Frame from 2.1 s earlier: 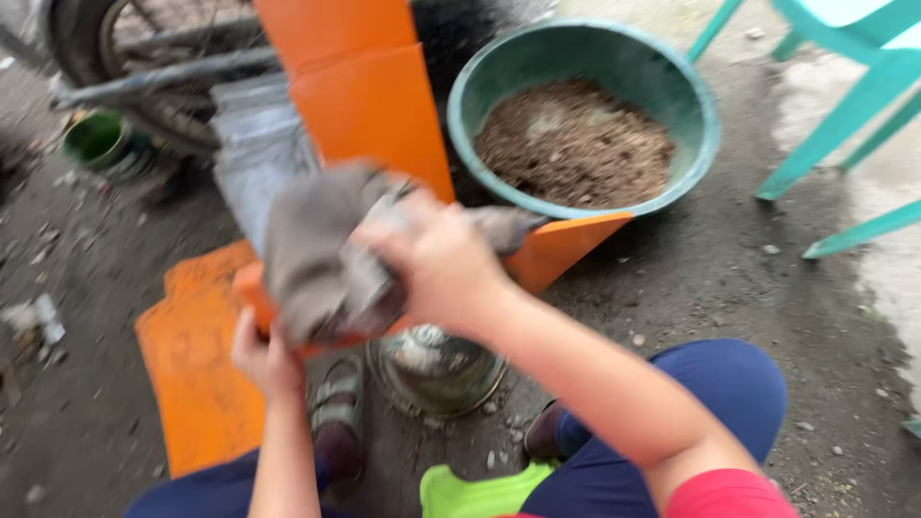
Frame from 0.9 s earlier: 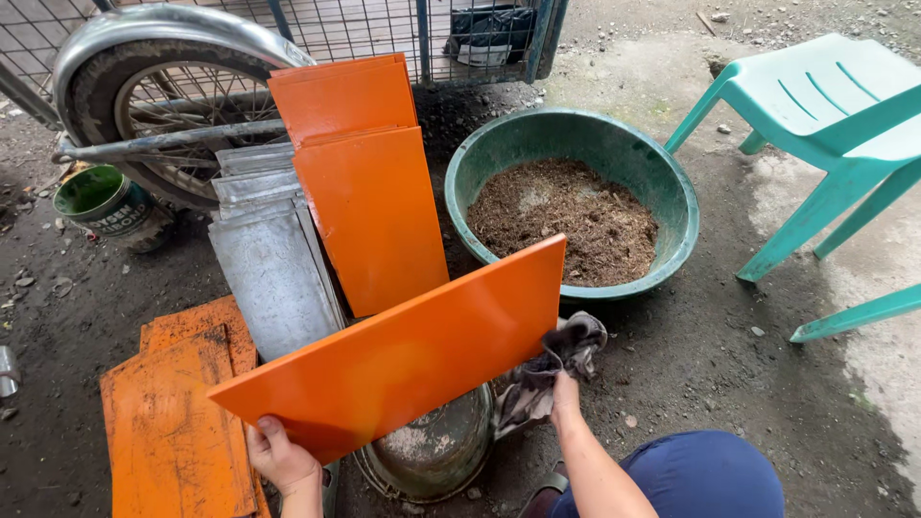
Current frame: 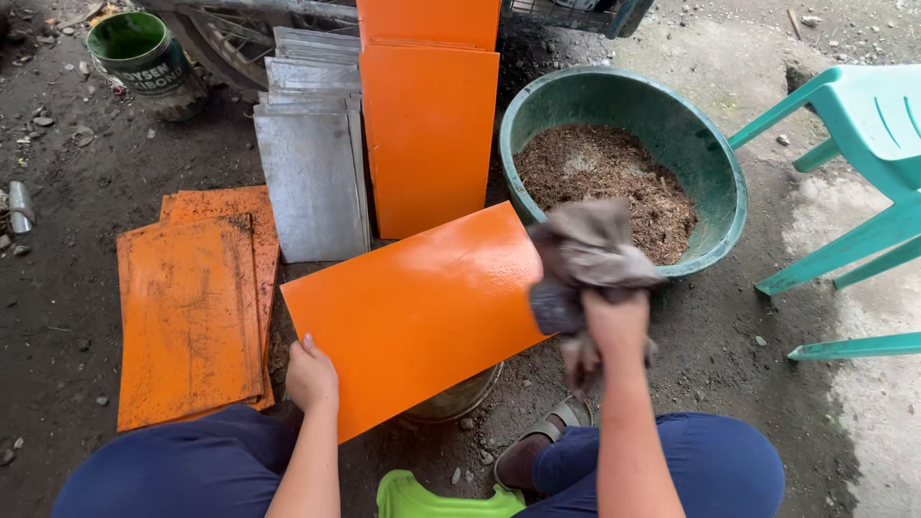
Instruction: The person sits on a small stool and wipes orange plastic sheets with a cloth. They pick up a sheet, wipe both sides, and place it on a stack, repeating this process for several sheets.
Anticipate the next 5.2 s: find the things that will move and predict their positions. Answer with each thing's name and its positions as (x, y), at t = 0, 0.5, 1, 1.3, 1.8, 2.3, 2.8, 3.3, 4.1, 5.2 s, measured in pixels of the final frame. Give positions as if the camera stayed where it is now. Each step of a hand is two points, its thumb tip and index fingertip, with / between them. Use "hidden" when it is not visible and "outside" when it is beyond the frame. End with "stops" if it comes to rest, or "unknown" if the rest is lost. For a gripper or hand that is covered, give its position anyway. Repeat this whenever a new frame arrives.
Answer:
gray wiping cloth: (590, 273) (452, 325) (645, 269) (519, 258) (416, 375) (732, 288) (406, 364) (654, 338) (647, 332) (635, 333)
orange sheet with a dark stain on one side: (420, 317) (437, 336) (455, 332) (450, 322) (462, 325) (456, 326) (450, 336) (446, 340) (425, 331) (421, 303)
left hand: (306, 335)/(309, 351) (314, 341)/(313, 348) (279, 352)/(304, 348) (299, 356)/(340, 343) (286, 375)/(322, 356) (301, 352)/(307, 343) (301, 383)/(310, 390) (368, 364)/(364, 368) (390, 410)/(417, 370) (371, 263)/(375, 247)
right hand: (578, 285)/(589, 269) (427, 365)/(415, 317) (657, 267)/(671, 237) (525, 258)/(541, 225) (419, 421)/(383, 413) (706, 306)/(677, 280) (408, 392)/(378, 375) (666, 320)/(661, 289) (666, 324)/(670, 291) (656, 324)/(657, 291)

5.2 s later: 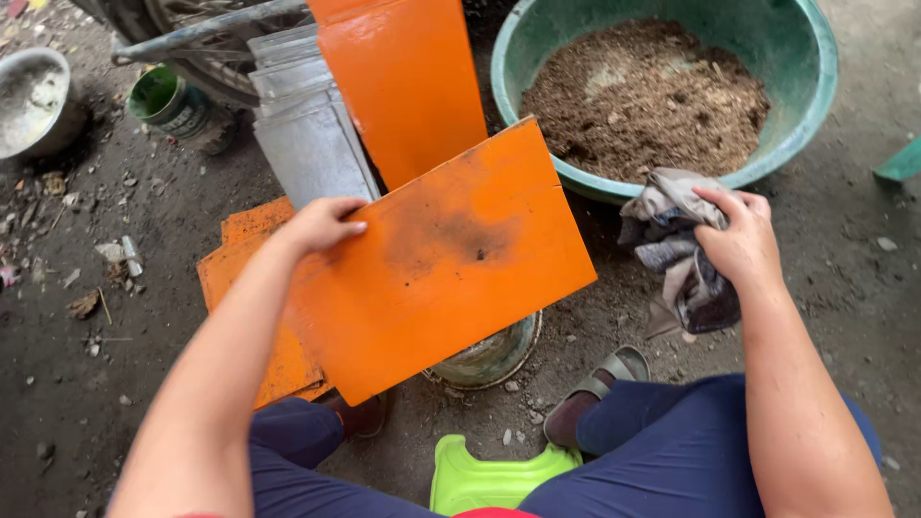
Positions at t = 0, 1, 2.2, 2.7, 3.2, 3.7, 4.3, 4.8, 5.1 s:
gray wiping cloth: (679, 248) (441, 260) (464, 314) (664, 199) (468, 238) (694, 231) (598, 319) (556, 288) (488, 298)
orange sheet with a dark stain on one side: (435, 259) (471, 282) (491, 282) (477, 285) (480, 303) (488, 296) (410, 235) (314, 37) (361, 83)
left hand: (367, 228)/(372, 211) (365, 351)/(369, 355) (354, 339)/(358, 331) (372, 326)/(362, 322) (366, 342)/(362, 340) (371, 309)/(381, 315) (302, 208)/(281, 217) outside (334, 49)/(299, 37)
right hand: (704, 232)/(701, 191) (422, 293)/(399, 267) (483, 351)/(449, 345) (677, 201)/(683, 169) (483, 262)/(458, 246) (700, 210)/(695, 184) (569, 288)/(544, 279) (545, 290)/(516, 276) (477, 339)/(449, 323)

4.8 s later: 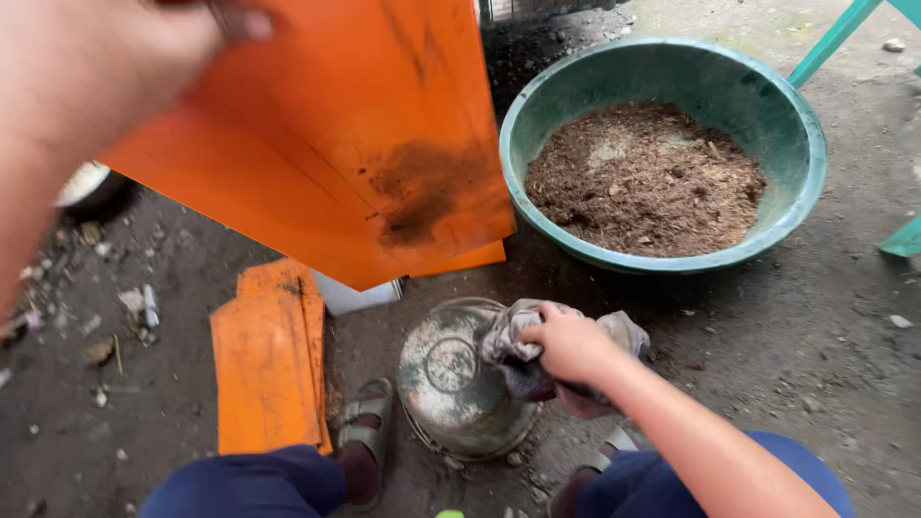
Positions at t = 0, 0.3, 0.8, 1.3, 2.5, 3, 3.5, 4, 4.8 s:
gray wiping cloth: (561, 355) (493, 363) (482, 384) (488, 380) (543, 332) (547, 333) (543, 341) (535, 353) (535, 349)
orange sheet with a dark stain on one side: (338, 137) (379, 163) (432, 210) (429, 186) stops
scratched orange sheet: (265, 377) (265, 377) (265, 377) (265, 377) (279, 376) (279, 376) (254, 383) (188, 384) (232, 418)
left hand: (264, 47)/(205, 27) (357, 135)/(327, 125) (408, 179)/(395, 173) (361, 173)/(356, 140) (328, 432)/(333, 428) (305, 434)/(323, 435) (283, 433)/(275, 438) (173, 431)/(158, 426) (212, 484)/(198, 491)
right hand: (550, 357)/(521, 342) (481, 405)/(453, 387) (461, 440)/(440, 422) (478, 435)/(449, 413) (549, 384)/(526, 362) (554, 390)/(529, 367) (544, 388)/(523, 371) (545, 398)/(506, 378) (536, 386)/(514, 376)

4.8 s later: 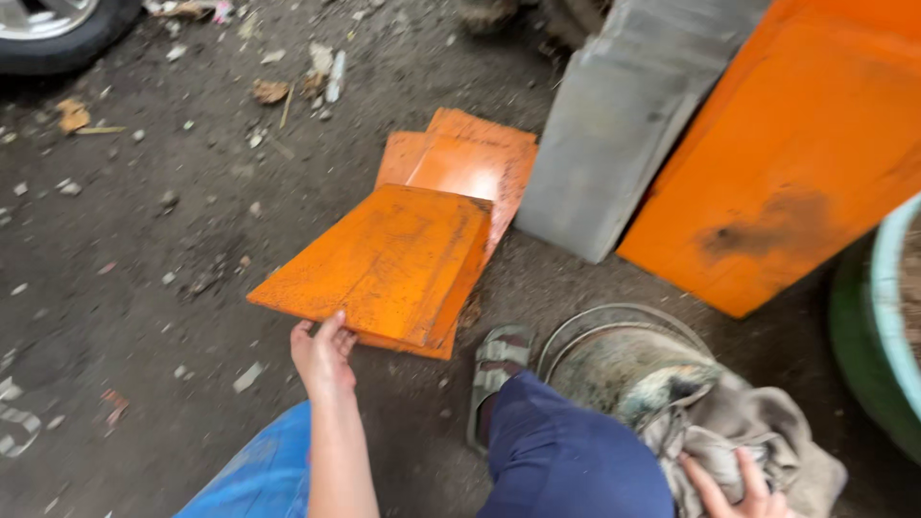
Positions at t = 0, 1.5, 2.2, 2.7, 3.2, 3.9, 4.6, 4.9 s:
gray wiping cloth: (741, 443) outside (699, 402) (822, 450) outside (639, 363) outside outside
scratched orange sheet: (381, 262) (632, 365) (661, 359) (642, 369) (672, 383) (690, 397) stops
left hand: (339, 315)/(323, 309) (512, 337)/(519, 306) (524, 343)/(508, 318) (515, 346)/(504, 326) (533, 333)/(523, 319) (534, 342)/(528, 329) (542, 336)/(535, 326) (545, 334)/(538, 329)
right hand: (707, 474)/(690, 446) outside (659, 422)/(665, 377) (784, 494)/(786, 448) outside (565, 384)/(569, 339) outside outside

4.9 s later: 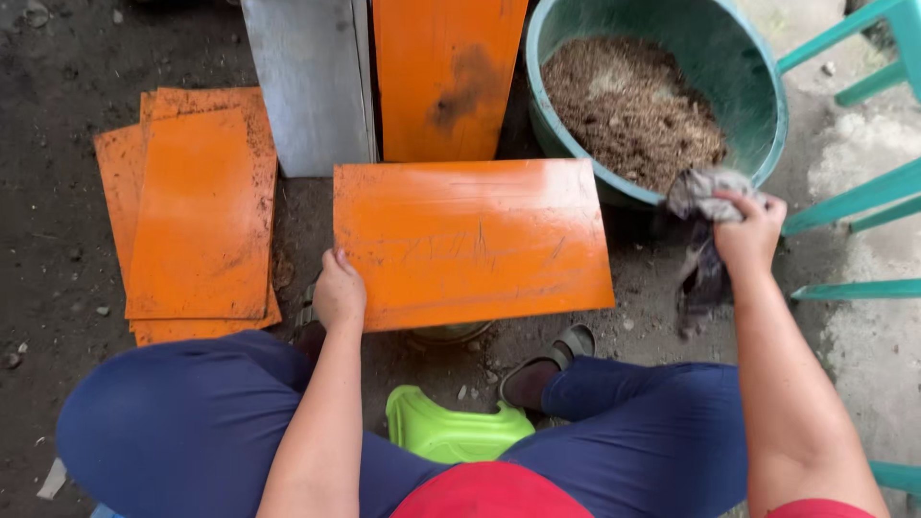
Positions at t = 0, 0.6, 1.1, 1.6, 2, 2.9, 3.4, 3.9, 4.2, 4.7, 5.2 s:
gray wiping cloth: (708, 233) (507, 228) (444, 253) (644, 233) (706, 202) (422, 204) (560, 139) (434, 170) (402, 250) (511, 262) (493, 271)
scratched orange sheet: (471, 243) (478, 242) (473, 253) (466, 254) (479, 251) (507, 254) (488, 248) (488, 249) (490, 254) (481, 245) (469, 258)
left hand: (341, 253)/(338, 255) (345, 255)/(345, 262) (342, 263)/(340, 268) (334, 259)/(331, 261) (313, 250)/(302, 248) (343, 280)/(358, 274) (334, 272)/(322, 267) (275, 294)/(312, 274) (266, 294)/(313, 261) (281, 276)/(323, 255) (328, 258)/(318, 260)
right hand: (722, 208)/(718, 187) (539, 240)/(524, 189) (402, 313)/(396, 267) (650, 232)/(654, 204) (713, 194)/(726, 167) (374, 227)/(344, 212) (545, 146)/(528, 124) (446, 193)/(431, 159) (367, 299)/(338, 284) (509, 335)/(474, 323) (478, 322)/(459, 295)

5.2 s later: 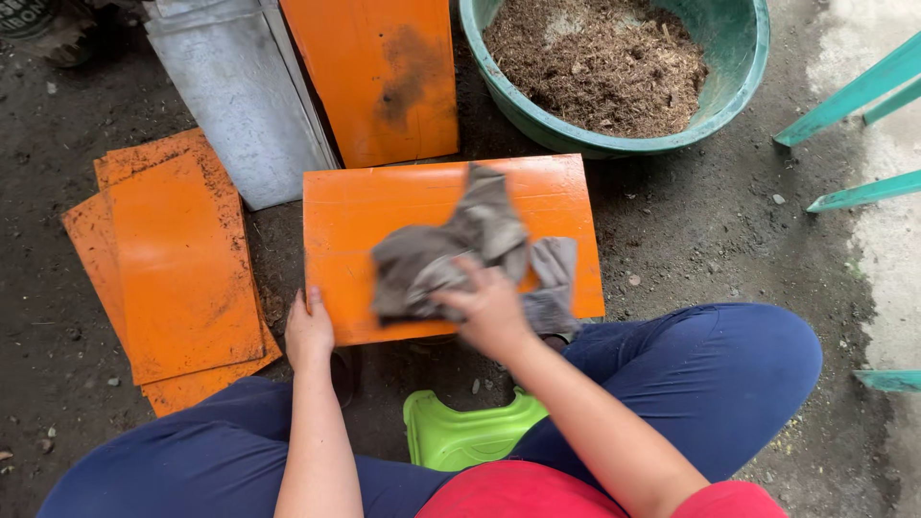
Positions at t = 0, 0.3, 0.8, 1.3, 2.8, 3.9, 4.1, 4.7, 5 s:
gray wiping cloth: (472, 262) (625, 210) (520, 135) (408, 234) (578, 162) (390, 267) (454, 266) (691, 99) (584, 64)
scratched orange sheet: (452, 249) (451, 248) (440, 260) (453, 261) (445, 248) (471, 222) (459, 224) stops
left hand: (306, 284)/(301, 287) (313, 288)/(310, 291) (323, 293)/(282, 288) (325, 301)/(325, 322) (331, 297)/(340, 323) (303, 312)/(302, 301) (308, 307)/(284, 304) (312, 294)/(292, 292) (308, 297)/(289, 294)
right hand: (468, 317)/(441, 295) (619, 224)/(625, 197) (539, 179)/(561, 138) (379, 293)/(367, 250) (575, 195)/(572, 174) (381, 329)/(349, 281) (476, 332)/(440, 302) (720, 99)/(732, 44) (623, 105)/(698, 43)

